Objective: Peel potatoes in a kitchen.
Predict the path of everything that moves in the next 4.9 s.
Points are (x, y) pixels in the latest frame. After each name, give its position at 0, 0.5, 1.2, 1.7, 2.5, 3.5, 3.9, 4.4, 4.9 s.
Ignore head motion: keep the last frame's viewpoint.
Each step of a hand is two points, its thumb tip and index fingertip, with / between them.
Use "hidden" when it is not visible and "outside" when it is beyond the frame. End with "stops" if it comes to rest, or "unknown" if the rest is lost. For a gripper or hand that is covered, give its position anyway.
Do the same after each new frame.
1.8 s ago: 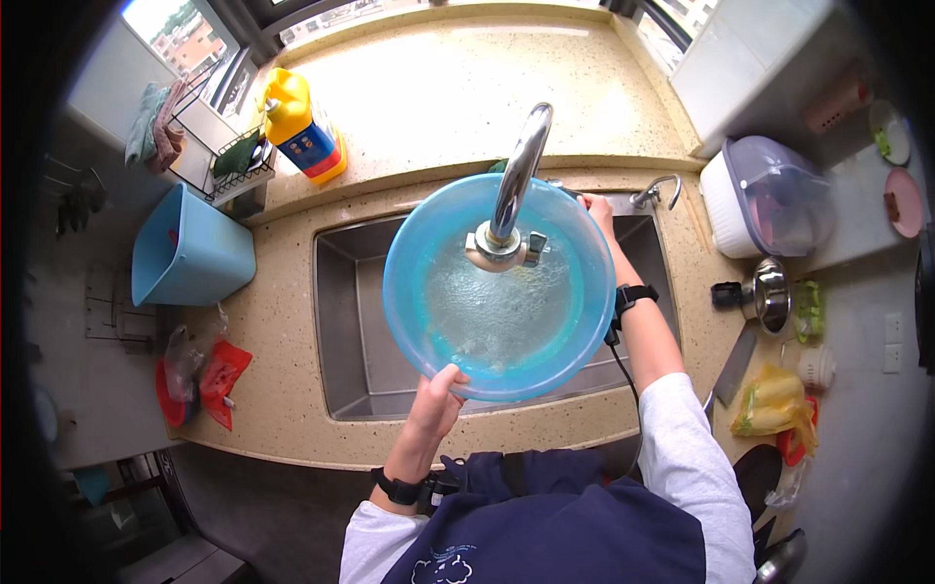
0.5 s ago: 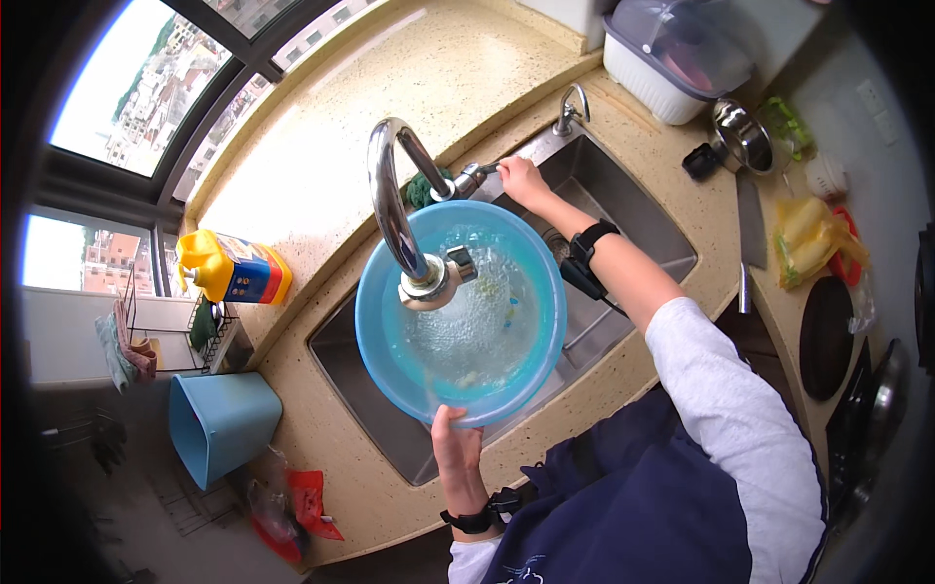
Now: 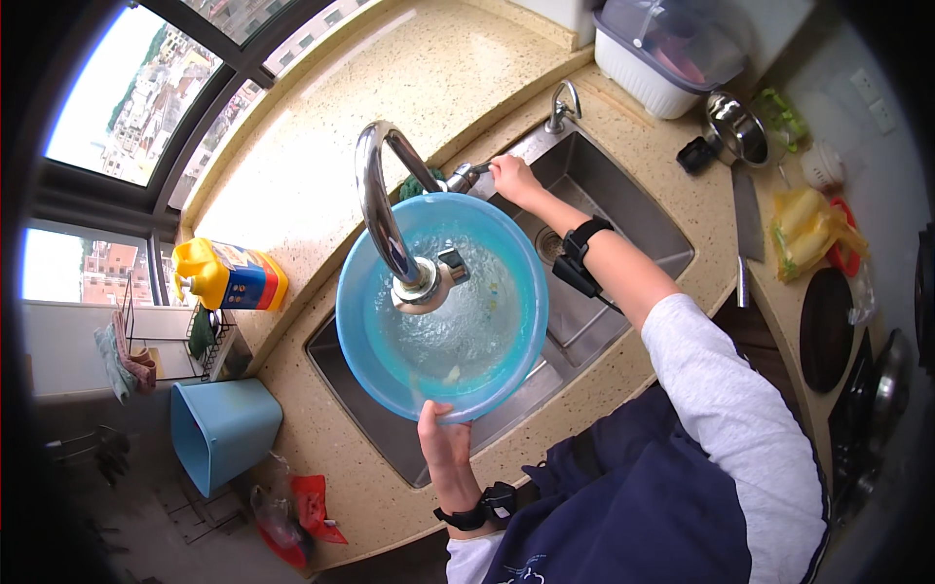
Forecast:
blue plastic basin: (443, 308) (440, 303) (491, 323) (633, 356) (809, 358) (801, 417) (804, 432) (811, 440) (820, 421)
left hand: (442, 403)/(437, 374) (438, 398)/(430, 368) (476, 412)/(473, 386) (576, 437)/(577, 402) (779, 355)/(771, 346) (805, 386)/(796, 385) (813, 398)/(804, 398) (831, 402)/(817, 401) (838, 380)/(824, 378)
right hand: (489, 166)/(494, 171) (491, 166)/(495, 170) (525, 238)/(501, 244) (704, 337)/(688, 297) (826, 394)/(831, 373) (788, 474)/(798, 461) (789, 486)/(794, 476) (792, 485)/(797, 478) (804, 461)/(808, 457)

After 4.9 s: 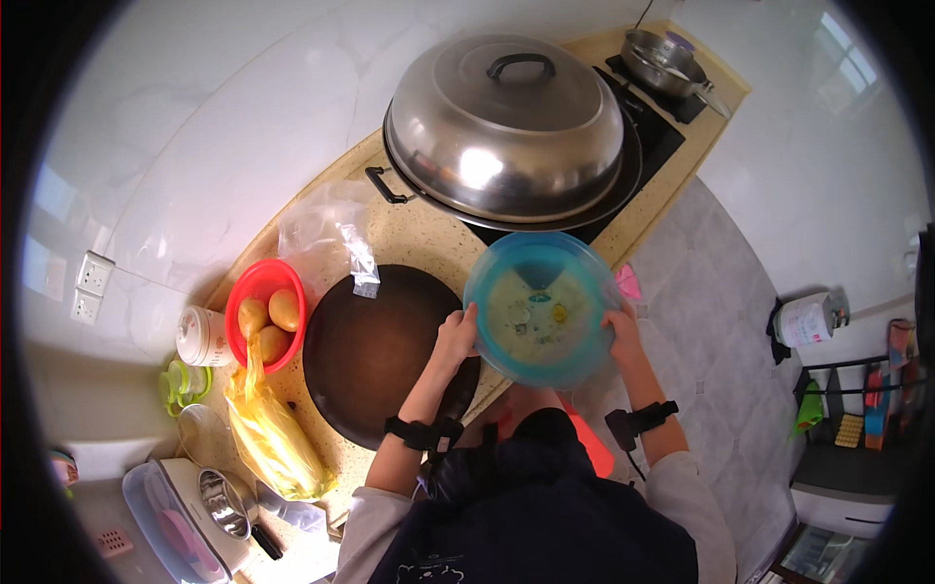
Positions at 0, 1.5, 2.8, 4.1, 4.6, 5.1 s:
blue plastic basin: (542, 308) (522, 292) (522, 293) (452, 256) (371, 234) (354, 226)
clear plastic bag: (330, 231) (330, 231) (330, 231) (317, 219) (312, 218) (293, 226)
left hand: (471, 301)/(472, 315) (461, 307)/(469, 318) (322, 414)/(324, 419) (296, 202)/(284, 193) (297, 216)/(287, 206) (303, 224)/(293, 222)
right hand: (603, 318)/(602, 295) (583, 291)/(583, 278) (590, 314)/(586, 304) (548, 277)/(539, 270) (465, 236)/(457, 235) (439, 226)/(432, 220)

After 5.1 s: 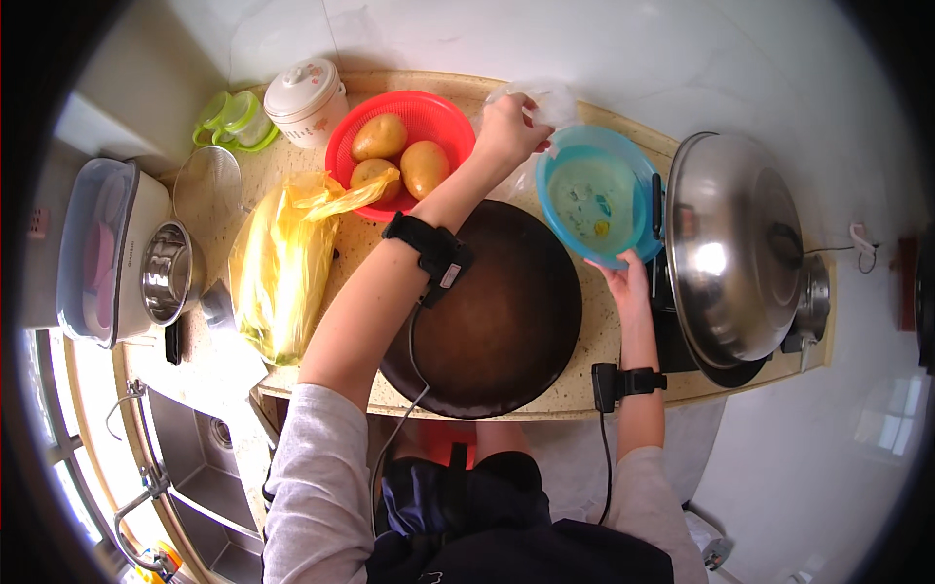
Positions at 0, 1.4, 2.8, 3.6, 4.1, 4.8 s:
clear plastic bag: (535, 120) (514, 127) stops
yellow bag of vegetables: (285, 263) (285, 267) (246, 232) (239, 246) stops
left hand: (548, 130)/(534, 114) (320, 359)/(301, 351) (286, 258)/(236, 242) (452, 454)/(449, 438) (461, 456)/(454, 433) (469, 426)/(458, 411)
right hand: (617, 252)/(610, 237) (568, 406)/(556, 390) unknown

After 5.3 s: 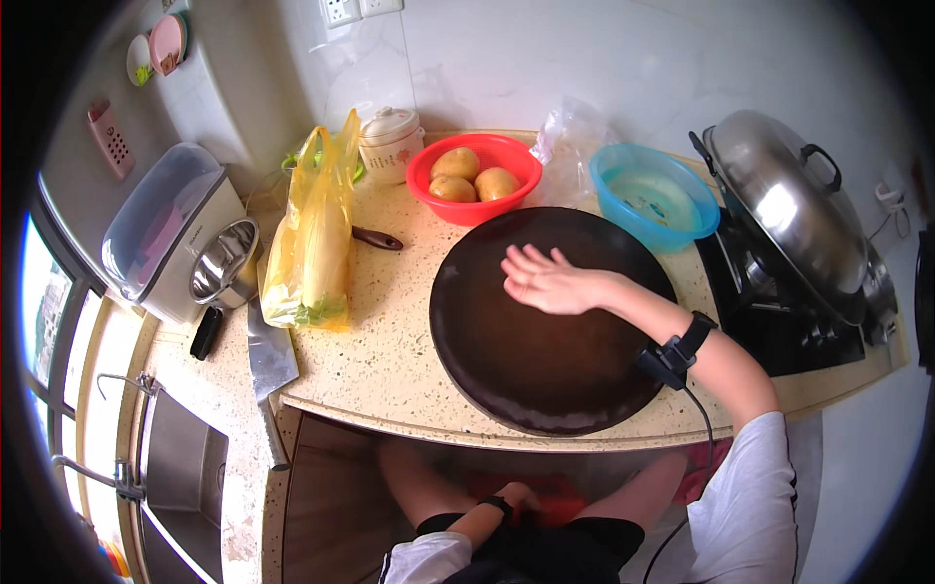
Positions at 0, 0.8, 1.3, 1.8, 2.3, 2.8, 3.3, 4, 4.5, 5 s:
potato: (451, 190) (451, 190) (462, 189) (569, 256) (563, 271) stops
left hand: (550, 514)/(534, 506) (468, 204)/(443, 188) (470, 209)/(441, 176) (587, 287)/(544, 235) (550, 249)/(537, 228) (242, 564)/outside unknown
right hand: (514, 304)/(511, 275) (697, 381)/(707, 346) (756, 410)/(758, 391) (736, 384)/(732, 364) (776, 417)/(772, 395) outside outside unknown

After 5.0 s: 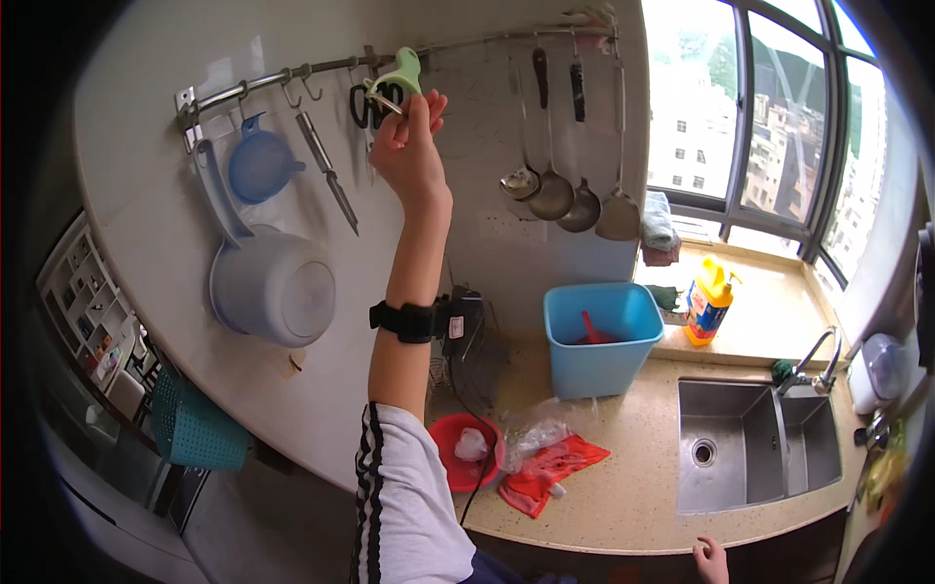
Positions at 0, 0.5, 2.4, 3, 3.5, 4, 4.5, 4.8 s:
green vegetable peeler: (397, 79) (777, 491) (792, 409) (792, 410) (810, 372) (794, 422) (851, 507) hidden
curved chrome faucet spout: (833, 333) (833, 333) (822, 337) (820, 337) (821, 339) (807, 313) (823, 322) (823, 322)
left hand: (412, 105)/(419, 105) (762, 491)/(754, 496) (815, 373)/(809, 369) (814, 373)/(807, 368) (815, 375)/(809, 370) (794, 354)/(782, 337) (840, 418)/(840, 392) (870, 501)/(874, 493)
right hand: (695, 545)/(700, 534) (752, 511)/(755, 501) (784, 409)/(777, 424) (782, 419)/(783, 418) (802, 376)/(798, 379) (790, 427)/(791, 423) (843, 513)/(839, 515) unknown

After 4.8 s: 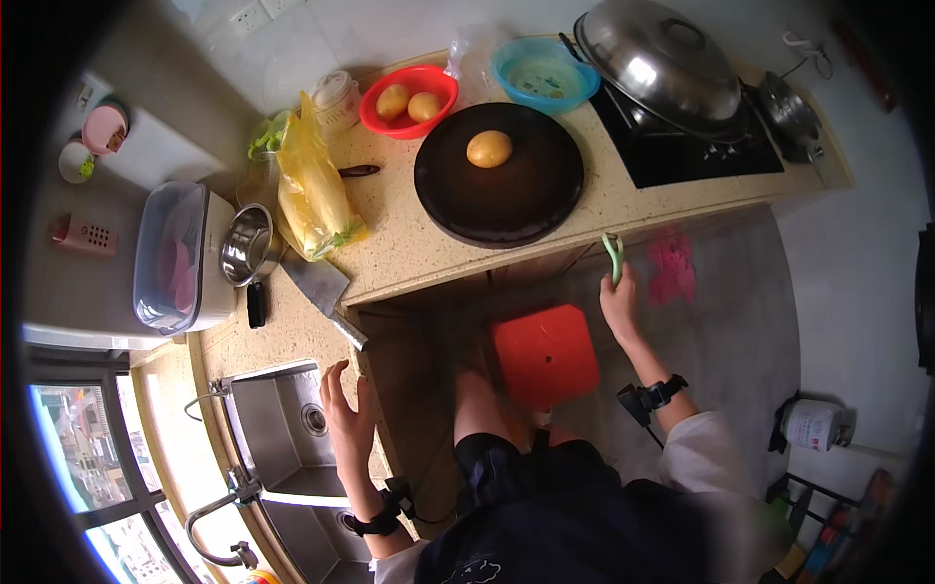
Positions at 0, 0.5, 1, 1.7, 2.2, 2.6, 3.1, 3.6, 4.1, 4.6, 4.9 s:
clear plastic bag: (476, 58) (476, 58) (476, 58) (476, 58) (476, 58) (476, 58) (477, 72) (498, 40) (546, 127) (636, 176) (634, 191)
green vegetable peeler: (614, 257) (609, 173) (567, 164) (626, 204) (646, 211) (683, 228) (694, 233) (693, 191) (679, 82) (742, 168) (725, 251)
left hand: (363, 380)/(348, 363) (452, 217)/(431, 203) (432, 214)/(411, 201) (448, 201)/(422, 189) (455, 104)/(430, 95) (460, 73)/(443, 51) (482, 55)/(471, 52) outside (637, 120)/(621, 114) (582, 202)/(570, 184) (588, 170)/(578, 153)
right hand: (606, 274)/(611, 265) (611, 184)/(617, 180) (578, 173)/(574, 156) (627, 214)/(627, 205) (646, 221)/(647, 215) (679, 236)/(681, 228) (692, 240)/(693, 233) (689, 201)/(691, 195) (655, 104)/(661, 90) (722, 179)/(724, 174) (710, 272)/(719, 231)

